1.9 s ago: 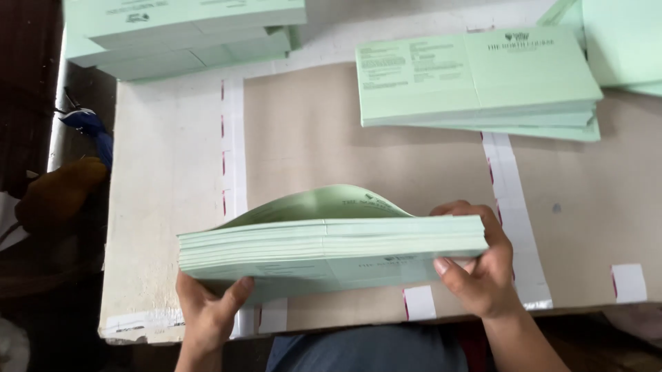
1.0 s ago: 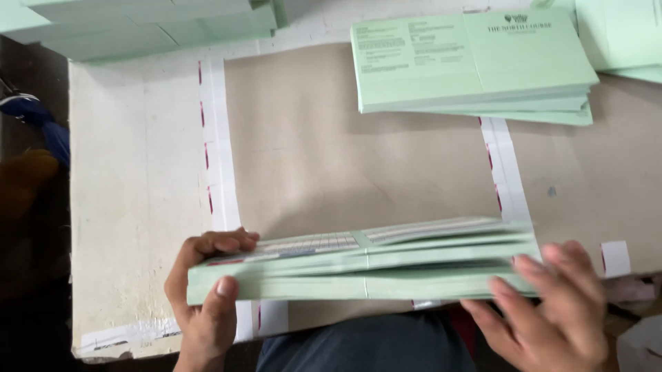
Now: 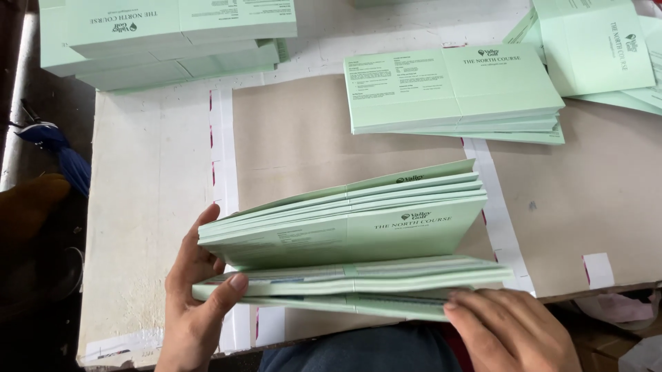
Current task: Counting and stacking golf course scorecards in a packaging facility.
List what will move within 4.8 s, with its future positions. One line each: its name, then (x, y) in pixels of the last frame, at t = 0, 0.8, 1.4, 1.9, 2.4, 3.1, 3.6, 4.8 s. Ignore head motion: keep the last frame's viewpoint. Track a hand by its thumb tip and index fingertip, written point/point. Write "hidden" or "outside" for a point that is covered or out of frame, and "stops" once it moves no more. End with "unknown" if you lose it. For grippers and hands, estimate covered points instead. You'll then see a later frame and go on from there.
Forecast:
thick stack of green scorecards: (350, 246) (345, 247) (350, 224) (357, 241) (353, 236) (354, 232) (347, 207) (359, 252)
single green scorecard: hidden (434, 158) (409, 265) (364, 232) (370, 224) (368, 230) hidden hidden
single green scorecard: hidden hidden hidden hidden hidden (400, 248) (400, 263) hidden
left hand: (241, 275)/(213, 215) (240, 282)/(212, 213) (249, 296)/(216, 220) (251, 288)/(220, 214) (245, 287)/(214, 217) (231, 271)/(223, 224) (242, 260)/(219, 225) (225, 267)/(229, 244)
right hand: (459, 315)/(452, 297) (589, 200)/(591, 171) (573, 225)/(583, 201) (466, 226)/(463, 211) (465, 233)/(463, 222) (546, 248)/(544, 229) (646, 247)/(660, 220) (557, 225)/(489, 157)

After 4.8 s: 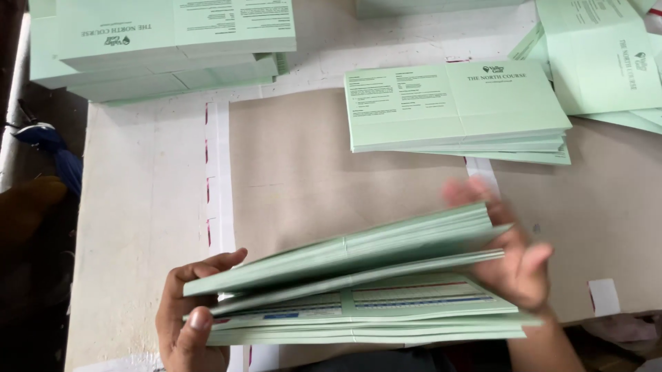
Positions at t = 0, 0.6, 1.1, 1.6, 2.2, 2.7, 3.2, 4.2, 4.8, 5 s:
thick stack of green scorecards: (350, 284) (346, 280) (345, 273) (347, 222) outside (132, 8) (116, 14) (324, 236) (317, 236) (311, 236)
left hand: (208, 302)/(214, 271) (258, 305)/(230, 278) (224, 296)/(216, 246) (237, 260)/(206, 235) outside outside outside (193, 248)/(181, 217) (194, 265)/(165, 215) (192, 268)/(165, 214)
right hand: (553, 262)/(482, 183) (460, 279)/(454, 242) (451, 293)/(463, 221) (448, 261)/(458, 221) outside outside (238, 1)/outside (438, 265)/(465, 221) (334, 215)/(317, 178) (329, 218)/(307, 178)

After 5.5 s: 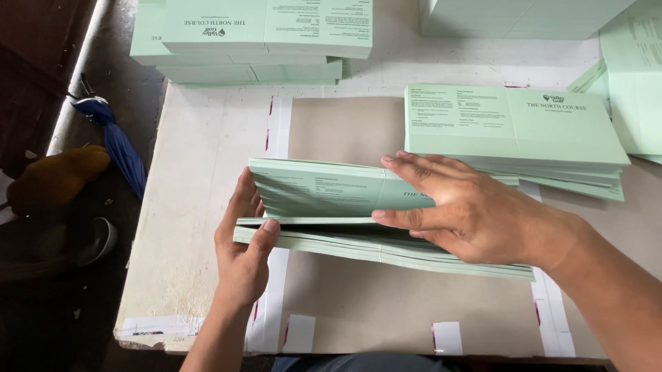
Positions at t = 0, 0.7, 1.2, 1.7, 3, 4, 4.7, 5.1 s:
single green scorecard: hidden hidden hidden hidden (454, 352) (471, 146) (377, 230) hidden
left hand: (274, 223)/(250, 170) (273, 236)/(246, 175) (271, 235)/(247, 174) (274, 234)/(247, 168) (277, 224)/(274, 172) (272, 235)/(263, 170) (278, 241)/(257, 162) (281, 241)/(264, 166)
right hand: (411, 232)/(370, 218) (410, 214)/(391, 189) (403, 213)/(408, 192) (415, 213)/(411, 194) (609, 335)/(591, 316) (548, 161)/(547, 147) (438, 246)/(424, 241) (445, 224)/(431, 209)

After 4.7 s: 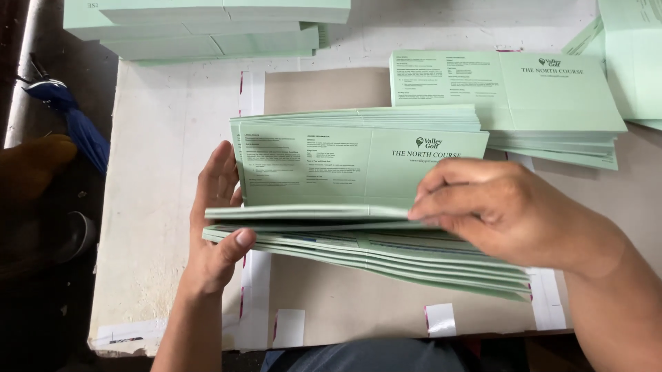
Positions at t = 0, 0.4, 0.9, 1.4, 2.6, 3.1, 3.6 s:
thick stack of green scorecards: (367, 202) (368, 203) (369, 201) (366, 211) (370, 226) (364, 216) (360, 177)
bundle of green scorecards: (225, 10) (225, 10) (225, 10) (225, 10) (225, 10) (225, 10) outside
left hand: (254, 234)/(228, 147) (257, 234)/(236, 151) (249, 224)/(232, 153) (250, 215)/(243, 192) (142, 109)/(149, 100) unknown
right hand: (429, 226)/(413, 221) (435, 202)/(419, 187) (434, 249)/(420, 209) (476, 288)/(469, 195) (467, 242)/(479, 191) (429, 234)/(439, 204) (457, 182)/(459, 156)

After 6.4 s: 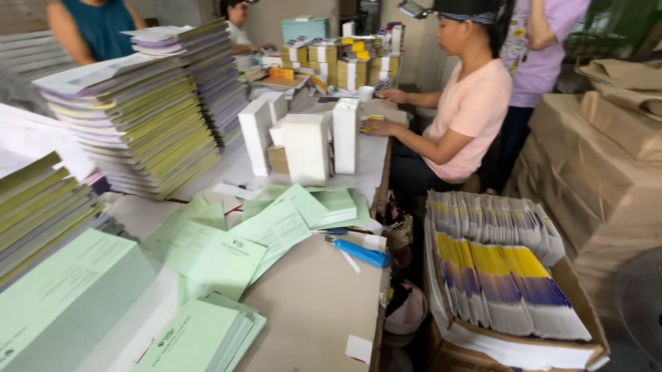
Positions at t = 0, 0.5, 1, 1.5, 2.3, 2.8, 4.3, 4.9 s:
uneven stack of green scorecards: (197, 339) (197, 339) (197, 339) (197, 339) (197, 339) (197, 339) (223, 358) outside

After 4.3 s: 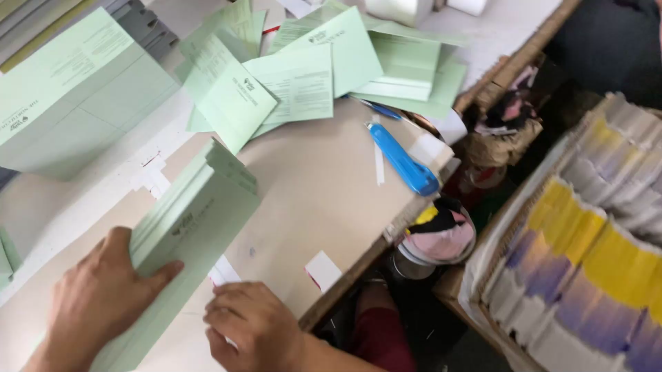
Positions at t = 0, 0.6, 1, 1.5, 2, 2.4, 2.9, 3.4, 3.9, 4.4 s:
uneven stack of green scorecards: (181, 253) (199, 289) (229, 277) (235, 264) stops
creased green scorecard: (222, 88) (222, 88) (204, 78) (235, 49) (232, 96) (220, 139) (337, 64) (332, 70) (341, 68) (335, 68)
loose green scorecard: (290, 88) (290, 88) (290, 88) (290, 88) (198, 93) (186, 134) (322, 48) (313, 63) (322, 67) (317, 66)
loose green scorecard: (341, 50) (341, 50) (341, 50) (341, 50) (341, 50) (341, 50) (262, 82) (323, 61) (328, 69) (323, 69)
flat green scorecard: hidden hidden hidden hidden outside outside outside (192, 19) (211, 46) (213, 40)
left hand: (177, 267)/(126, 247) (179, 301)/(160, 280) (225, 300)/(192, 246) (198, 157)/(198, 160) (245, 130)/(258, 139) (241, 138)/(251, 144) (255, 76)/(249, 66) (223, 48)/(217, 78) (224, 90)/(212, 94) (228, 84)/(204, 91)
right hand: (212, 332)/(210, 324) (295, 94)/(296, 76) (201, 82)/(211, 39) (236, 30)/(231, 24) (235, 93)/(228, 59) (227, 91)/(204, 75) (329, 67)/(333, 55) (334, 60)/(333, 49) (353, 56)/(348, 49) (347, 57)/(340, 48)

